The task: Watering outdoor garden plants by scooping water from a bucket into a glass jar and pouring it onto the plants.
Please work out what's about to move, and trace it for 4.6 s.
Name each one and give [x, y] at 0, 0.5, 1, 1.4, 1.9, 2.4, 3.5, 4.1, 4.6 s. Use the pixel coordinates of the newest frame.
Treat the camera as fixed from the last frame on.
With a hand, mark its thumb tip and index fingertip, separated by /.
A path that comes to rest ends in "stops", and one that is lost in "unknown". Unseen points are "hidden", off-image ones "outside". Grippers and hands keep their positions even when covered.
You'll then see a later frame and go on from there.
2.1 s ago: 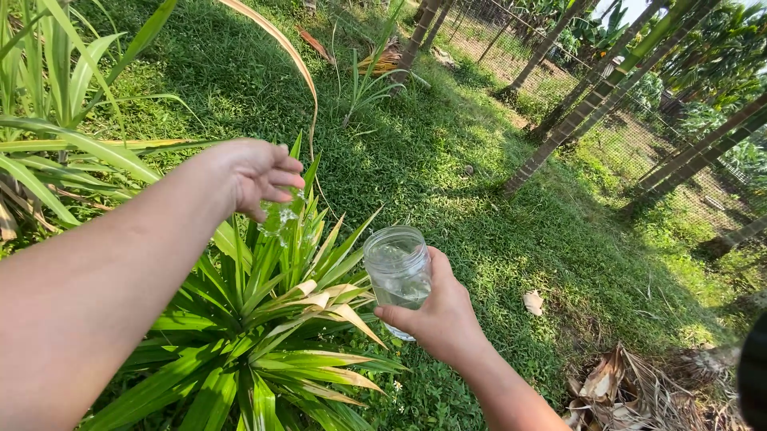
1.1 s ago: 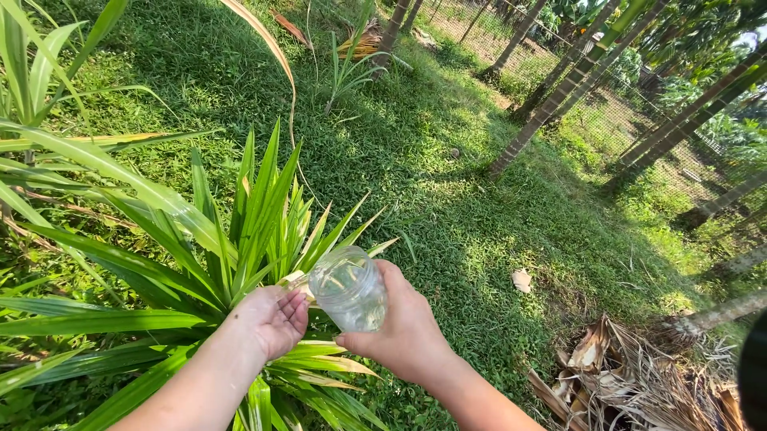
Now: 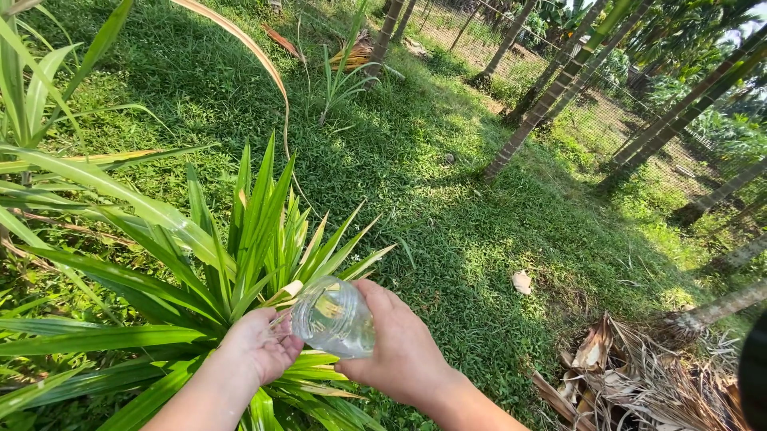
clear glass jar: [336, 320] [385, 312] [351, 321] [351, 310] [365, 308] [322, 322] [341, 315] [327, 310] [341, 309]
left hand: [275, 311]/[287, 313] [304, 184]/[298, 193] [269, 285]/[286, 287] [288, 296]/[303, 297] [141, 208]/[166, 214] [249, 307]/[267, 307] [167, 270]/[199, 273] [239, 297]/[254, 296] [105, 237]/[100, 233]
right hand: [339, 368]/[358, 281] [364, 353]/[405, 281] [347, 373]/[369, 289] [352, 357]/[375, 275] [350, 357]/[382, 277] [330, 368]/[344, 280] [330, 370]/[352, 279] [320, 366]/[343, 278] [329, 365]/[354, 272]

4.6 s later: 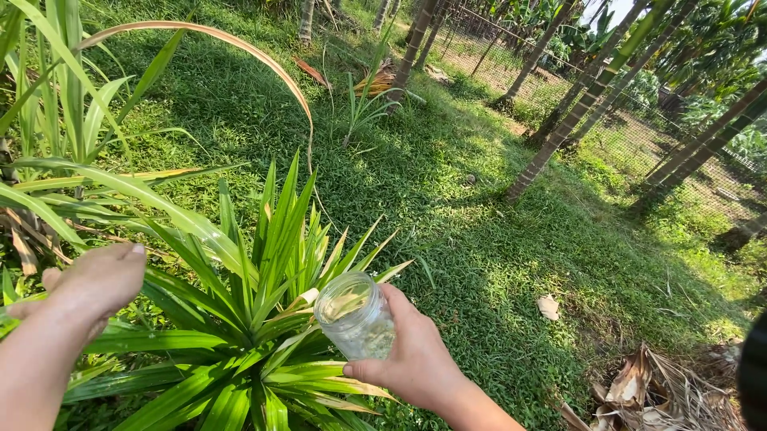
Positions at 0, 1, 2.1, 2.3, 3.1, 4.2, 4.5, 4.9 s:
clear glass jar: [357, 321] [389, 324] [388, 320] [416, 314] [406, 325] [429, 328] [420, 331] [389, 326]
left hand: [147, 250]/[142, 247] [301, 246]/[310, 261] [321, 314]/[335, 319] [346, 262]/[360, 272] [289, 280]/[304, 280] [360, 175]/[361, 187] [306, 217]/[323, 225] [327, 326]/[337, 330]
right hand: [345, 374]/[370, 286] [372, 370]/[404, 296] [392, 368]/[412, 288] [401, 360]/[433, 290] [397, 375]/[425, 298] [407, 370]/[445, 301] [403, 378]/[430, 308] [398, 370]/[413, 292]

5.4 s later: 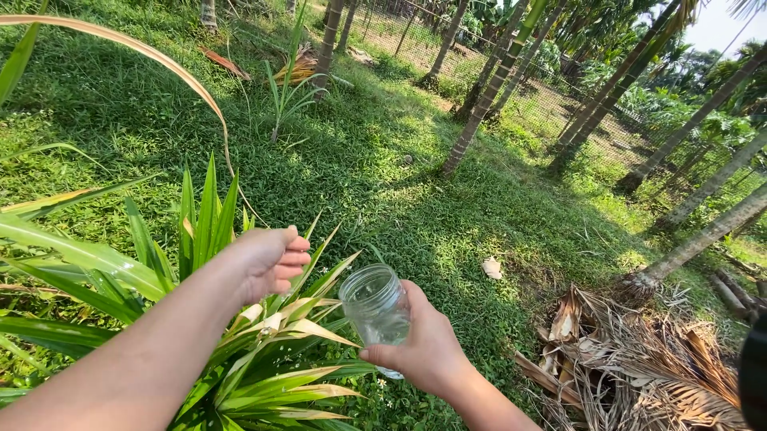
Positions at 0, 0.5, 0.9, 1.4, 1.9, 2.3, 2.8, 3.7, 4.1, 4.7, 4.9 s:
clear glass jar: [378, 312] [371, 319] [340, 322] [379, 310] [374, 320] [339, 323] [365, 316] [338, 326] [370, 308] [379, 327] [359, 329]
left hand: [293, 230]/[305, 244] [244, 243]/[263, 254] [285, 333]/[298, 336] [301, 230]/[319, 244] [245, 236]/[244, 248] [270, 313]/[291, 319] [292, 259]/[307, 271] [269, 324]/[287, 328] [301, 301]/[311, 305] [267, 202]/[276, 212] [278, 285]/[297, 290]
right hand: [363, 356]/[389, 281] [358, 368]/[383, 290] [356, 365]/[357, 282] [371, 360]/[397, 279] [366, 369]/[388, 289] [357, 363]/[356, 282] [356, 368]/[383, 289] [357, 367]/[356, 284] [363, 358]/[387, 279] [381, 377]/[401, 289] [375, 372]/[377, 290]

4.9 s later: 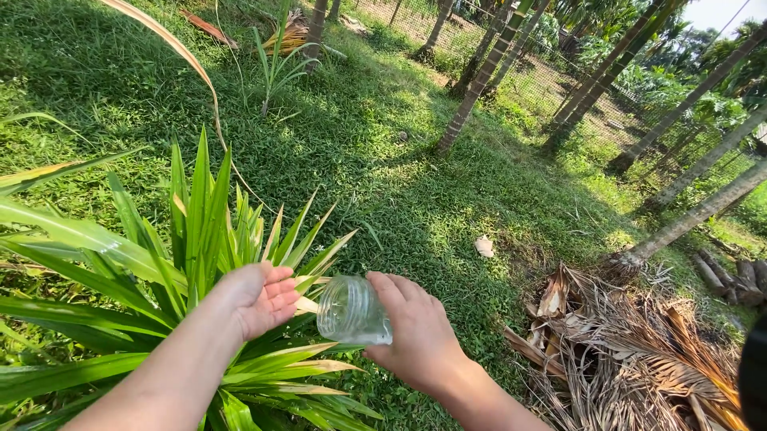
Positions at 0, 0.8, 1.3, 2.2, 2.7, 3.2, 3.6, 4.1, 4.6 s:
clear glass jar: [354, 311] [387, 297] [338, 313] [342, 293] [295, 316] [318, 298] [315, 304] [280, 317] [305, 308]
left hand: [271, 266]/[290, 272] [244, 191]/[258, 202] [216, 293]/[242, 294] [143, 185]/[143, 197] [234, 320]/[251, 322] [217, 252]/[232, 261] [147, 235]/[169, 241] [239, 333]/[257, 332] [130, 265]/[129, 271]
right hand: [370, 354]/[372, 272] [375, 345]/[401, 266] [354, 355]/[355, 270] [334, 346]/[361, 259] [324, 347]/[305, 267] [322, 349]/[336, 254] [325, 353]/[332, 261] [313, 348]/[289, 270] [308, 363]/[321, 267]

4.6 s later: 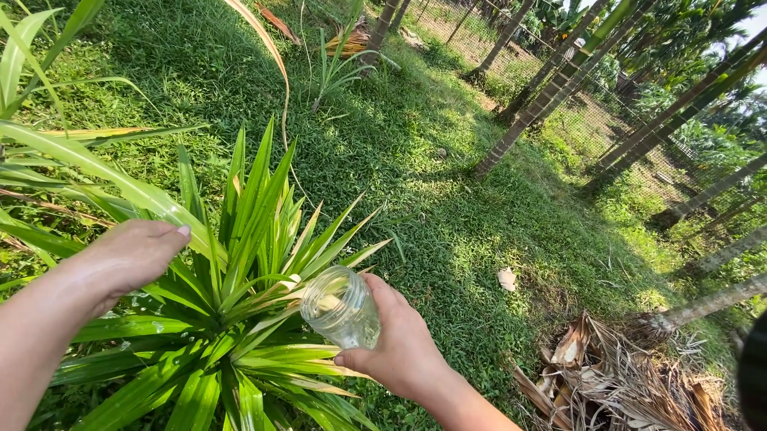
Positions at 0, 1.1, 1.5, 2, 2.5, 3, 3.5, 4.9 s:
clear glass jar: [342, 310] [318, 311] [316, 321] [266, 326] [337, 302] [356, 326] [367, 373] outside
left hand: [189, 231]/[183, 236] [211, 254]/[231, 274] [138, 243]/[167, 253] [218, 329]/[234, 329] [164, 272]/[163, 278] [316, 379]/[309, 316] [363, 421]/[359, 337] outside
right hand: [335, 364]/[363, 273] [320, 366]/[341, 271] [332, 365]/[332, 278] [307, 327]/[264, 279] [353, 345]/[354, 262] [341, 344]/[362, 303] [366, 395]/[400, 335] outside

